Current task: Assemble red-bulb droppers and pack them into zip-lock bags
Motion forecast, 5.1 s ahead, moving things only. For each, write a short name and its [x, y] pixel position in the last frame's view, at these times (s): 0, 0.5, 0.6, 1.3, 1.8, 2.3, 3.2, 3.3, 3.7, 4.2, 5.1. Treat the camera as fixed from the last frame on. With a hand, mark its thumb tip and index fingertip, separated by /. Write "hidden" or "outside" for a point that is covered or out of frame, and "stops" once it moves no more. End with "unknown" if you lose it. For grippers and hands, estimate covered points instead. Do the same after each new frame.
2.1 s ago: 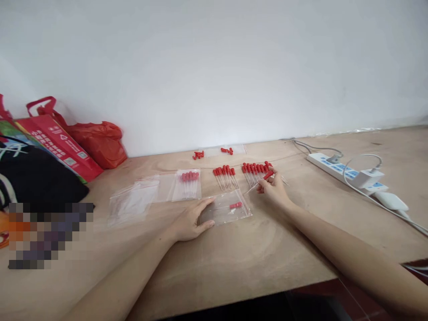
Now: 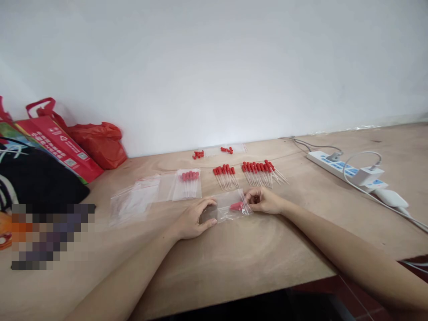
red-bulb dropper: [235, 177] [235, 177] [235, 177] [235, 177] [241, 167] [249, 187] [228, 203] [228, 203] [228, 203] [228, 203] hidden
red-bulb dropper: hidden hidden hidden hidden [231, 176] [231, 176] [231, 176] [231, 176] [233, 176] [259, 175] [238, 199]
right hand: [244, 210]/[246, 208] [243, 204]/[241, 207] [243, 206]/[241, 208] [239, 176]/[239, 173] [238, 171]/[240, 162] [255, 178]/[258, 178] [242, 188]/[242, 190] [243, 183]/[241, 182] [234, 179]/[233, 172] [256, 175]/[260, 159] [244, 197]/[247, 193]

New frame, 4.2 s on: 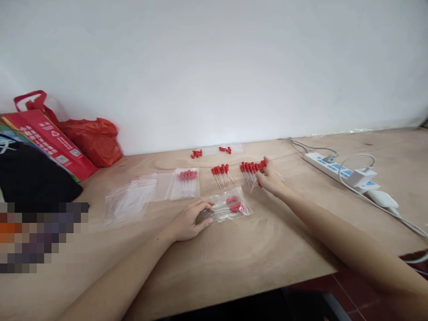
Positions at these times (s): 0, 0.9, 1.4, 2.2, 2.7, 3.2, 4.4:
red-bulb dropper: [258, 176] [237, 199] [230, 202] [226, 201] [226, 201] [226, 201] hidden
red-bulb dropper: [229, 175] [229, 175] [229, 175] [246, 179] [258, 181] [252, 187] [225, 201]
left hand: [211, 220]/[214, 214] [212, 221]/[217, 202] [212, 220]/[217, 203] [210, 223]/[220, 212] [210, 221]/[221, 209] [211, 222]/[222, 210] [216, 215]/[217, 201]
right hand: [254, 175]/[259, 159] [243, 197]/[246, 193] [239, 201]/[243, 204] unknown

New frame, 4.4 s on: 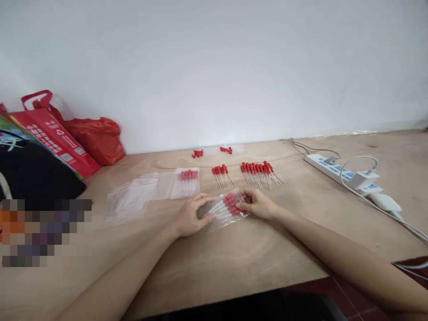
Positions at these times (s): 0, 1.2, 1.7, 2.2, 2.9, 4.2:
clear zip-lock bag: [225, 210] [191, 181] [187, 182] stops
clear zip-lock bag: [124, 202] [124, 202] [166, 201] [220, 198] [227, 206] [226, 205]
red-bulb dropper: [228, 176] [228, 176] [228, 176] [228, 176] [228, 175] [239, 201]
left hand: [215, 215]/[217, 201] [188, 170]/[176, 164] unknown
right hand: [234, 206]/[233, 200] [237, 198]/[235, 197] [236, 201]/[234, 200] [239, 197]/[236, 196] [227, 176]/[227, 171] [247, 201]/[252, 197]

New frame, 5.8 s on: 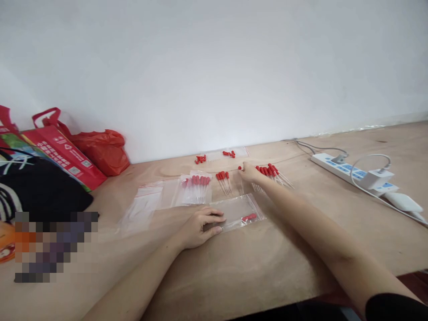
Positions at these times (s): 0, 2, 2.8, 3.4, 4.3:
red-bulb dropper: [241, 177] [241, 215] [241, 215] hidden hidden
red-bulb dropper: [229, 181] [236, 178] [257, 195] [242, 211] [239, 212]
right hand: [239, 172]/[240, 171] [232, 176]/[236, 175] [261, 190]/[264, 187] [247, 203]/[252, 205] [223, 181]/[227, 178]

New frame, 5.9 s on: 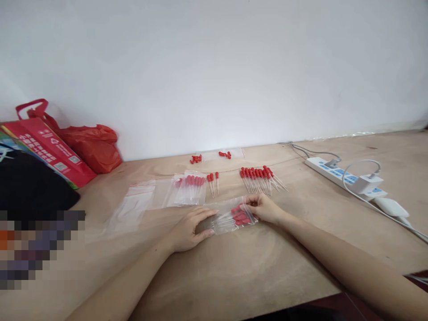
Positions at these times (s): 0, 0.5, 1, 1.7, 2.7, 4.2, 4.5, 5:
clear zip-lock bag: [231, 215] [232, 215] [232, 215] [231, 215] [229, 213] [183, 189] stops
clear zip-lock bag: [126, 213] [126, 213] [126, 213] [126, 213] [126, 213] [126, 213] [125, 212] [206, 234]
red-bulb dropper: [217, 181] [217, 181] [228, 177] [244, 199] [226, 206] hidden hidden hidden
left hand: [213, 231]/[220, 213] [213, 232]/[222, 222] unknown
right hand: [240, 207]/[242, 211] [232, 183]/[232, 181] [230, 173]/[231, 164] [251, 191]/[252, 188] [242, 193]/[243, 195] [236, 204]/[237, 203] [236, 205]/[236, 203] [234, 214]/[235, 211]

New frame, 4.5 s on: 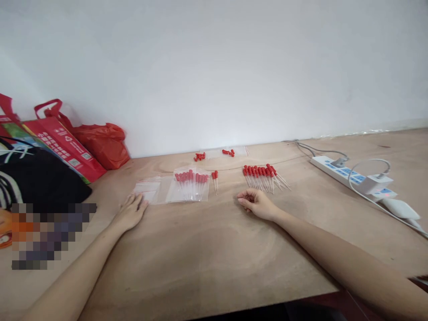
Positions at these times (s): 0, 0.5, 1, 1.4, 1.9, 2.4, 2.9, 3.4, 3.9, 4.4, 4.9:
clear zip-lock bag: [132, 205] [207, 227] [226, 235] [242, 225] [237, 217] [238, 216] [238, 216] [236, 210] stops
red-bulb dropper: [214, 181] [214, 181] [214, 181] [214, 181] [214, 181] [214, 181] [214, 181] [214, 181] [215, 181] [196, 196] [216, 206]
left hand: [146, 201]/[142, 196] [214, 234]/[211, 215] [213, 211]/[212, 206] [225, 213]/[219, 213] [227, 213]/[217, 202] [226, 211]/[225, 209] [227, 213]/[229, 219] [217, 182]/[213, 179] [220, 173]/[218, 173] [201, 195]/[190, 180] [216, 208]/[212, 202]
right hand: [237, 201]/[238, 200] [235, 210]/[237, 208] [233, 229]/[235, 214] [237, 214]/[237, 209] [233, 233]/[227, 201] [234, 234]/[228, 201] [238, 232]/[229, 199] [239, 223]/[231, 198] stops

